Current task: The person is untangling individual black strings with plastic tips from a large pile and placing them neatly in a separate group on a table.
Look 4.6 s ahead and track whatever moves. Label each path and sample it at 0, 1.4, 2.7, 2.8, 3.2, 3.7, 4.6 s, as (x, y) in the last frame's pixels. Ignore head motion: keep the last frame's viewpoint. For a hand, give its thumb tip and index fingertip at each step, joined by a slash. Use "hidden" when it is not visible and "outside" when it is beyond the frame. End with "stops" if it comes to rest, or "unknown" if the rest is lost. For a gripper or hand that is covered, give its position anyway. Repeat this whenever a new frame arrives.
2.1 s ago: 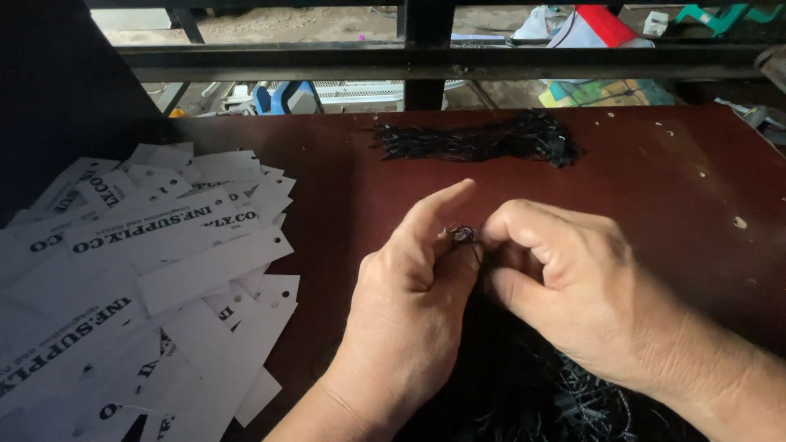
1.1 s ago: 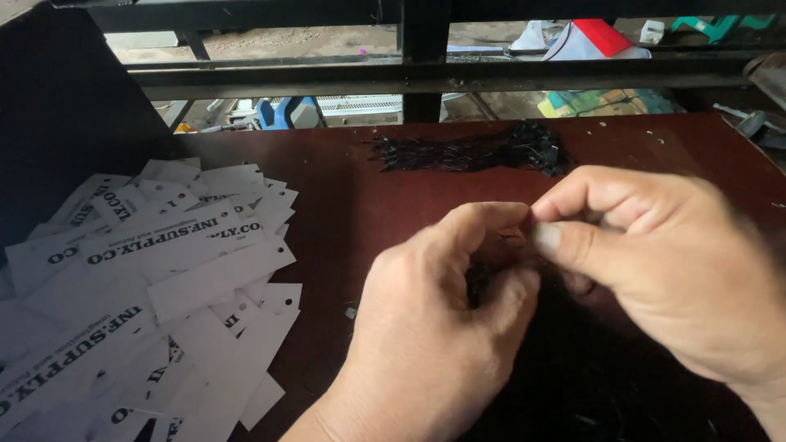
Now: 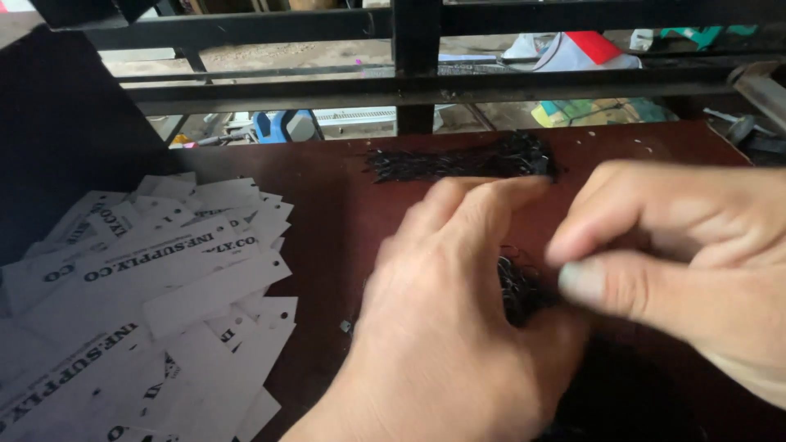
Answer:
black string with plastic tips: (540, 252) (468, 171) hidden hidden hidden hidden hidden
left hand: (568, 318)/(542, 182) (366, 168)/(377, 173) (350, 172)/(340, 141) (357, 182)/(351, 173) (432, 260)/(434, 251) (423, 246)/(408, 252) (418, 246)/(407, 256)
right hand: (559, 278)/(560, 264) (567, 161)/(567, 163) (584, 153)/(581, 149) (552, 190)/(546, 187) (501, 254)/(514, 263) (524, 245)/(501, 242) (536, 244)/(529, 237)

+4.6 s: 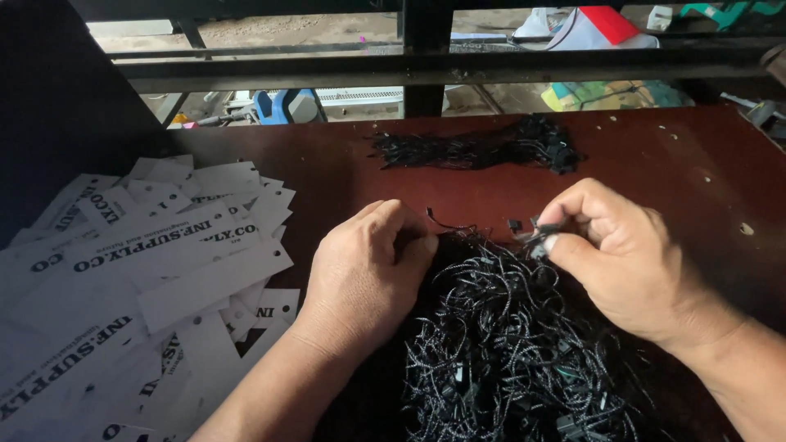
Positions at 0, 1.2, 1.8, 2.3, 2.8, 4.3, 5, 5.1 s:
black string with plastic tips: (536, 236) (534, 249) (555, 208) (559, 209) (575, 128) (535, 144) (480, 160) (480, 161)
left hand: (428, 242)/(416, 252) (484, 282)/(501, 269) (478, 234)/(469, 249) (554, 248)/(542, 139) (478, 159)/(482, 160) (481, 158)/(478, 161) (385, 162)/(385, 168) (382, 163)/(386, 168)
right hand: (552, 241)/(544, 233) (557, 255)/(553, 251) (570, 194)/(571, 201) (564, 183)/(545, 173) (682, 99)/(668, 92) (592, 128)/(603, 124) (577, 163)/(566, 162) (573, 165)/(566, 163)

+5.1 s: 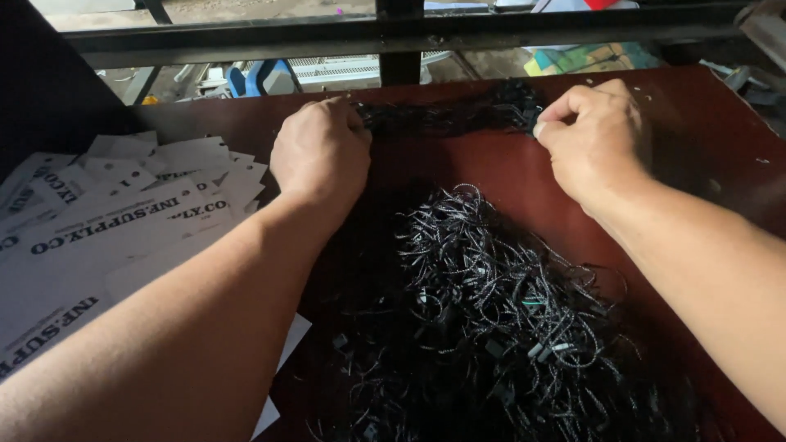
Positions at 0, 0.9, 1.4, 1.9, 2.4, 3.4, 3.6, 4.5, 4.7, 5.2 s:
black string with plastic tips: hidden (498, 202) (537, 136) (475, 158) (458, 128) hidden hidden hidden hidden hidden
black string with plastic tips: hidden hidden hidden hidden hidden (497, 198) (498, 197) (602, 149) (587, 171) (568, 168)
left hand: (355, 133)/(359, 138) (425, 198)/(409, 184) (522, 176)/(516, 196) (390, 175)/(399, 187) (367, 129)/(373, 134) (420, 205)/(404, 190) (427, 206)/(403, 199) (566, 259)/(559, 250) (510, 278)/(471, 233) (574, 164)/(577, 187)
right hand: (547, 129)/(541, 126) (505, 199)/(493, 200) (564, 101)/(556, 107) (564, 151)/(561, 148) (549, 115)/(542, 121) (495, 210)/(489, 206) (509, 203)/(506, 201) (642, 85)/(627, 82) (625, 112)/(622, 96) (587, 144)/(570, 142)

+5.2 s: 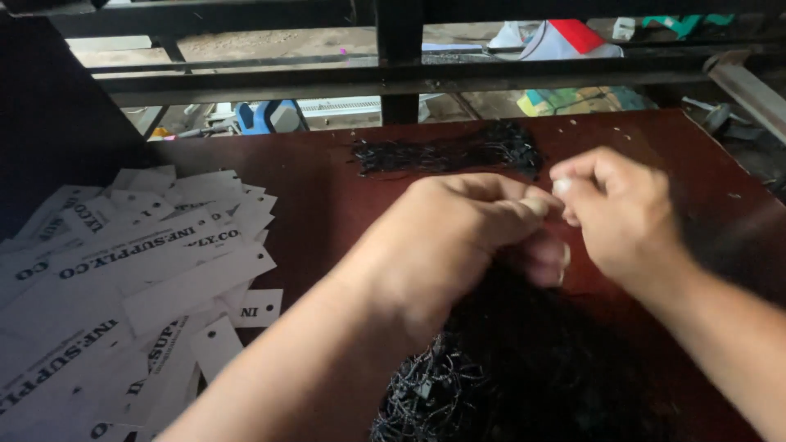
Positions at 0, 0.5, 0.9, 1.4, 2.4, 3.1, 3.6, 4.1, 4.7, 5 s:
black string with plastic tips: (553, 204) (533, 220) (545, 205) (548, 207) (559, 214) (571, 218) (514, 179) (491, 171) (507, 195) (460, 193)
left hand: (553, 203)/(557, 223) (545, 336)/(456, 300) (550, 218)/(523, 181) (481, 278)/(453, 260) (608, 251)/(574, 246) (594, 241)/(537, 192) (463, 177)/(479, 182) (413, 161)/(415, 153) (441, 225)/(442, 213) (366, 197)/(363, 197)
right hand: (571, 181)/(556, 178) (581, 160)/(579, 150) (530, 162)/(519, 154) (575, 172)/(564, 165) (564, 187)/(553, 179) (580, 180)/(572, 171) (568, 187)/(558, 186) (572, 183)/(562, 182) (596, 181)/(589, 170) (556, 196)/(559, 195)

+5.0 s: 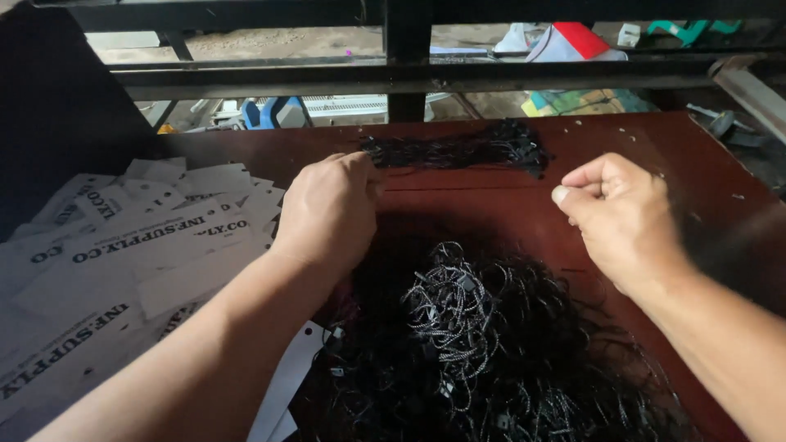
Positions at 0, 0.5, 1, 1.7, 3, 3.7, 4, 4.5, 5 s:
black string with plastic tips: (467, 188) (453, 167) (433, 166) (453, 160) hidden hidden hidden hidden hidden
black string with plastic tips: hidden hidden hidden hidden (503, 238) (493, 200) (498, 201) (502, 225) (501, 226)
left hand: (373, 190)/(371, 191) (362, 168)/(365, 180) (380, 167)/(379, 177) (373, 156)/(372, 161) (419, 236)/(404, 243) (488, 191)/(498, 177) (486, 182)/(474, 148) (341, 381)/(355, 233) (253, 294)/(288, 247)
right hand: (562, 193)/(565, 192) (543, 168)/(535, 171) (481, 172)/(471, 184) (527, 159)/(531, 152) (510, 232)/(520, 241) (475, 267)/(479, 248) (473, 218)/(473, 224) (505, 209)/(491, 218) (503, 214)/(482, 216)

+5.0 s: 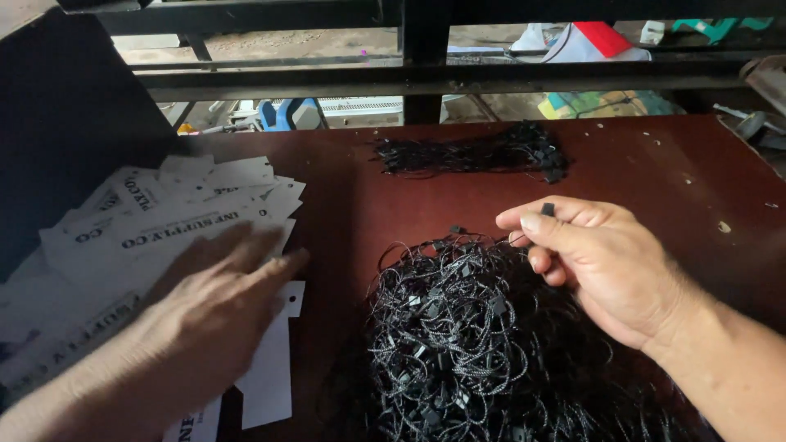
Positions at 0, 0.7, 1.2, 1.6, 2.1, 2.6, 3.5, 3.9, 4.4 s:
black string with plastic tips: (521, 235) (515, 233) (529, 219) (535, 216) (550, 196) (529, 183) (475, 180) (474, 168) (475, 169)
pile of white paper tags: (154, 276) (175, 265) stops
left hand: (268, 298)/(304, 251) (481, 261)/(439, 169) (534, 209)/(524, 218) (522, 231)/(512, 177) (523, 225)/(515, 239) (440, 191)/(458, 204) (382, 167)/(377, 184) (380, 166)/(380, 170) (370, 169)/(368, 166)
right hand: (523, 223)/(501, 223) (524, 212)/(496, 209) (540, 218)/(502, 178) (510, 233)/(503, 232) (586, 156)/(563, 168) (624, 171)/(605, 168) (554, 176)/(549, 184) (553, 161)/(561, 170) (589, 160)/(578, 164)

